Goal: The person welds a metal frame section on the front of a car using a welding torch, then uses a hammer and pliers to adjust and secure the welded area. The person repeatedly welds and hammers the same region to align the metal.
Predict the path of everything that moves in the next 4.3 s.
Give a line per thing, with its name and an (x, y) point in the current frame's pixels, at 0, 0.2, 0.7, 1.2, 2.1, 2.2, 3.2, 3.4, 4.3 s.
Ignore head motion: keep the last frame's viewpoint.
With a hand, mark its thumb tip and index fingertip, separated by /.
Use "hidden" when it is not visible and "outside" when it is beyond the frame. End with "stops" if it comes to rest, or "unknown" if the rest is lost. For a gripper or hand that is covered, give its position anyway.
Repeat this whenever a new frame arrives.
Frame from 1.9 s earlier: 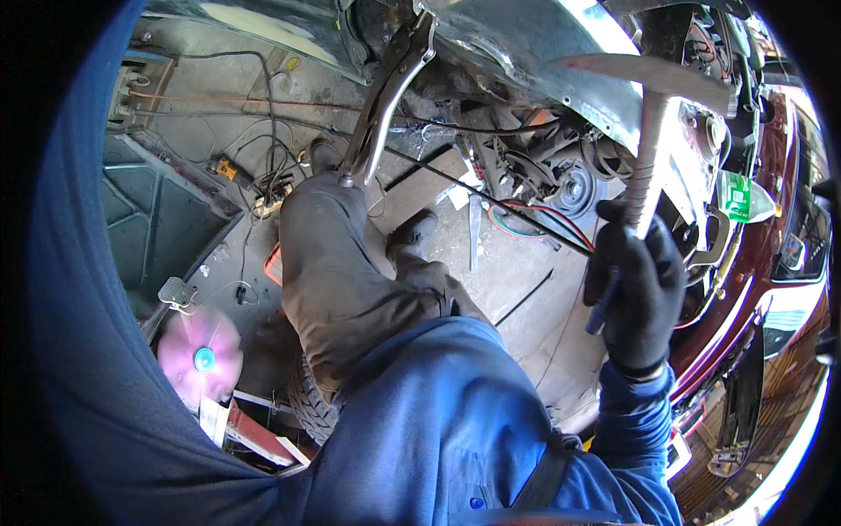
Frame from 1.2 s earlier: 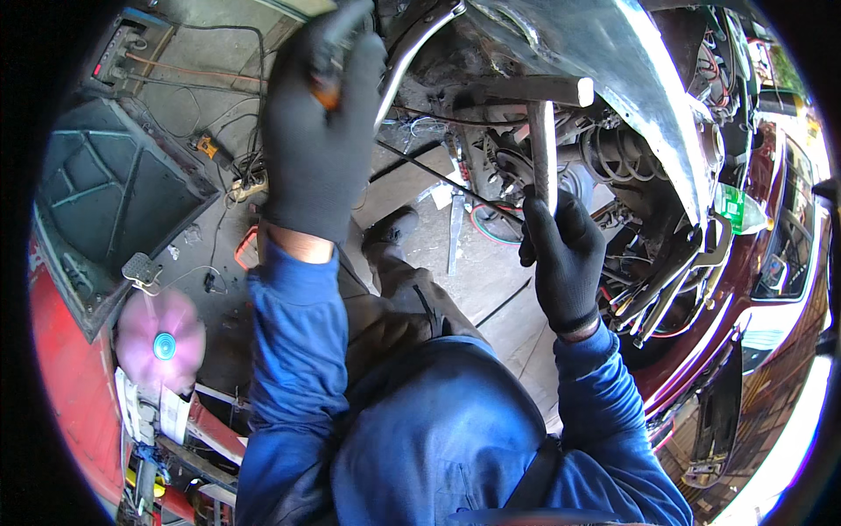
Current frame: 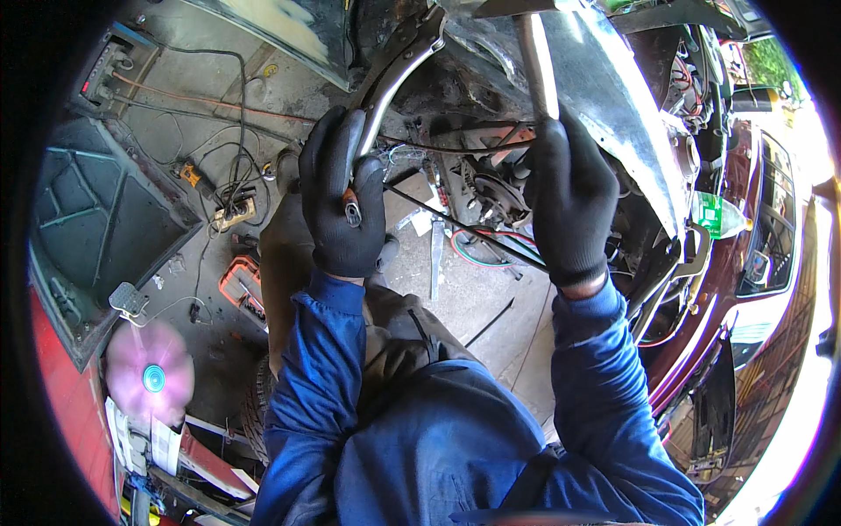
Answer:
metal-handled hammer: (535, 53) (589, 97) (474, 188) (490, 200) (558, 264) (557, 265) (673, 212) (718, 159) (650, 62)
small orange lighter: (351, 206) (351, 206) (344, 204) (298, 186) (469, 99) (470, 98) (462, 101) (456, 100) hidden
long steel locking pliers: (388, 79) (390, 78) (390, 76) (366, 62) stops
left hand: (370, 159)/(355, 114) (369, 161)/(353, 116) (364, 159)/(347, 117) (317, 126)/(309, 94) (510, 90)/(523, 116) (508, 86)/(527, 112) (499, 85)/(504, 98) (499, 87)/(495, 94) (488, 80)/(498, 82)
right hand: (548, 129)/(548, 102) (568, 165)/(569, 133) (469, 249)/(470, 256) (482, 257)/(489, 248) (524, 318)/(532, 307) (523, 322)/(531, 311) (652, 310)/(663, 264) (702, 224)/(712, 179) (585, 137)/(663, 91)

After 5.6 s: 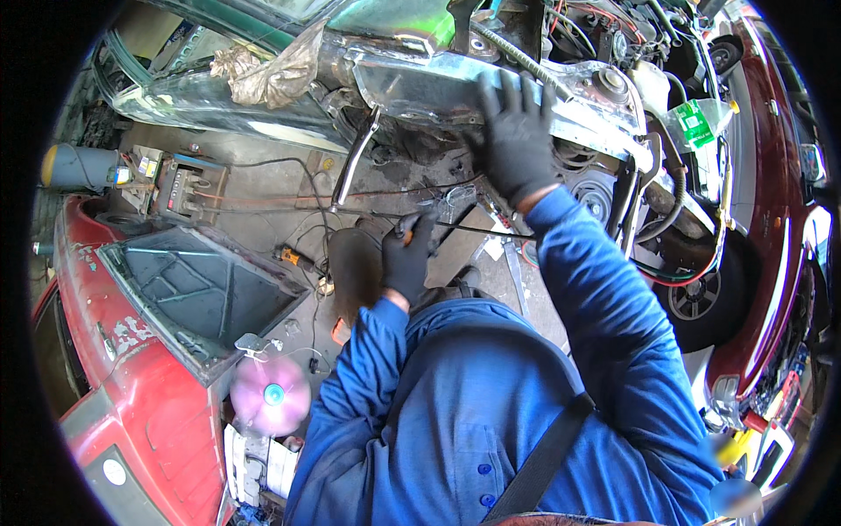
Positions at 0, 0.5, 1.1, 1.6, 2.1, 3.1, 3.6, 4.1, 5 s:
small orange lighter: (406, 237) (379, 266) (343, 277) (422, 212) (622, 207) (503, 45) hidden hidden hidden
left hand: (428, 219)/(436, 221) (393, 265)/(387, 261) (355, 273)/(355, 257) (422, 218)/(431, 206) (418, 120)/(427, 115) (467, 119)/(482, 128) (478, 116)/(491, 128) (526, 138)/(509, 114) (544, 107)/(535, 86)
right hand: (470, 132)/(485, 78) (346, 161)/(360, 170) (351, 201)/(371, 187) (458, 251)/(453, 218) (620, 233)/(624, 212) (517, 54)/(518, 44) (517, 28)/(513, 24) (537, 26)/(523, 18) (550, 17)/(528, 19)

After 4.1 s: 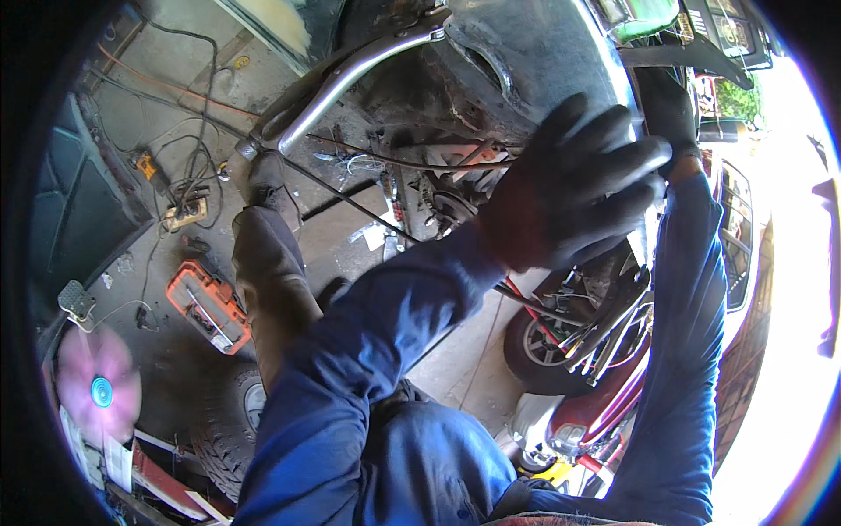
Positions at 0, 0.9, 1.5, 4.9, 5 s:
left hand: (631, 224)/(648, 192) (649, 193)/(654, 165) (649, 188)/(653, 157) (527, 122)/(522, 128) (519, 119)/(519, 133)
right hand: (634, 82)/(627, 63) (675, 100)/(651, 78) (670, 89)/(642, 71) (630, 86)/(621, 59) (630, 86)/(621, 59)

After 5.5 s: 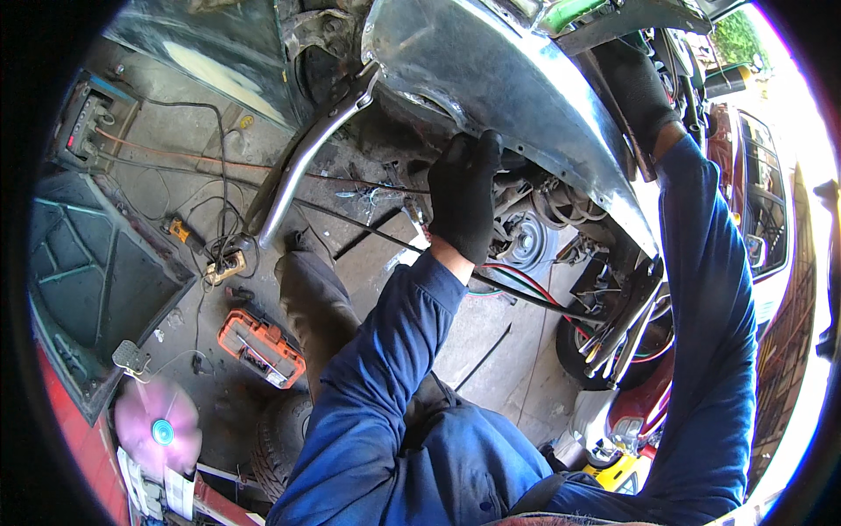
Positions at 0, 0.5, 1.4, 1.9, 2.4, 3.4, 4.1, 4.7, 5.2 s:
left hand: (492, 139)/(494, 153) (486, 133)/(501, 144) (553, 201)/(514, 148) (491, 378)/(485, 353) (413, 391)/(402, 365) (607, 172)/(614, 128) (584, 160)/(600, 119) (587, 148)/(604, 107) (570, 135)/(594, 100)
right hand: (607, 65)/(591, 40) (600, 63)/(582, 36) (585, 51)/(581, 39) unknown

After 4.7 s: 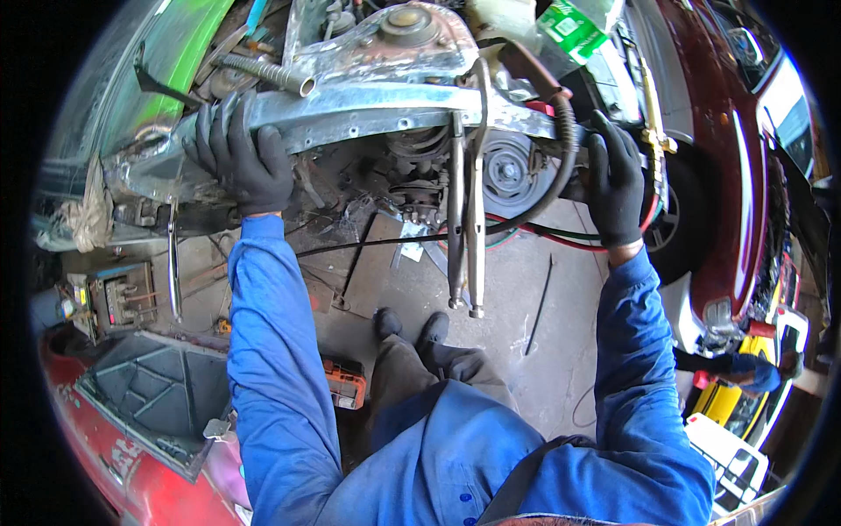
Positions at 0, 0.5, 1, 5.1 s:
left hand: (270, 124)/(250, 90) (223, 152)/(217, 116) (225, 190)/(205, 188) (207, 150)/(191, 143)
right hand: (601, 142)/(601, 119) (608, 128)/(607, 107) (629, 106)/(640, 86) (600, 115)/(601, 90)

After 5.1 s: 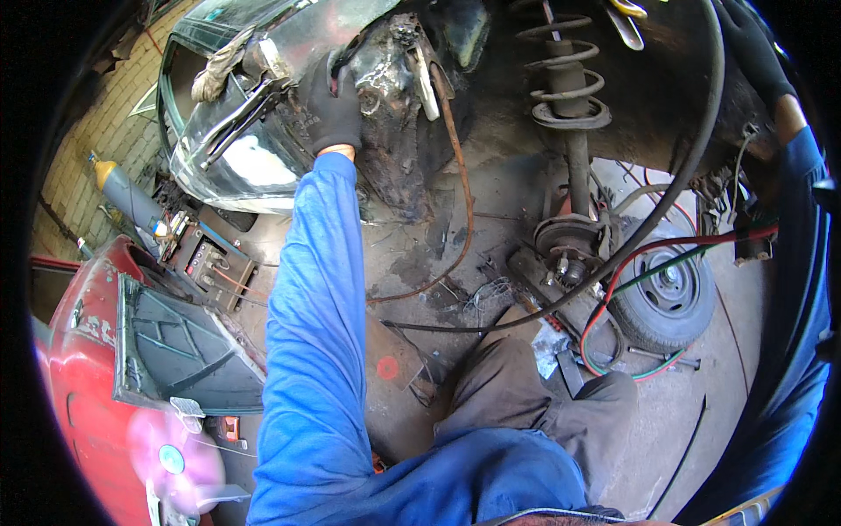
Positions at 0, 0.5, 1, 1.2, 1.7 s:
right hand: outside (709, 326)/(709, 309) (581, 475)/(583, 482) (599, 454)/(598, 456) (661, 384)/(662, 376)

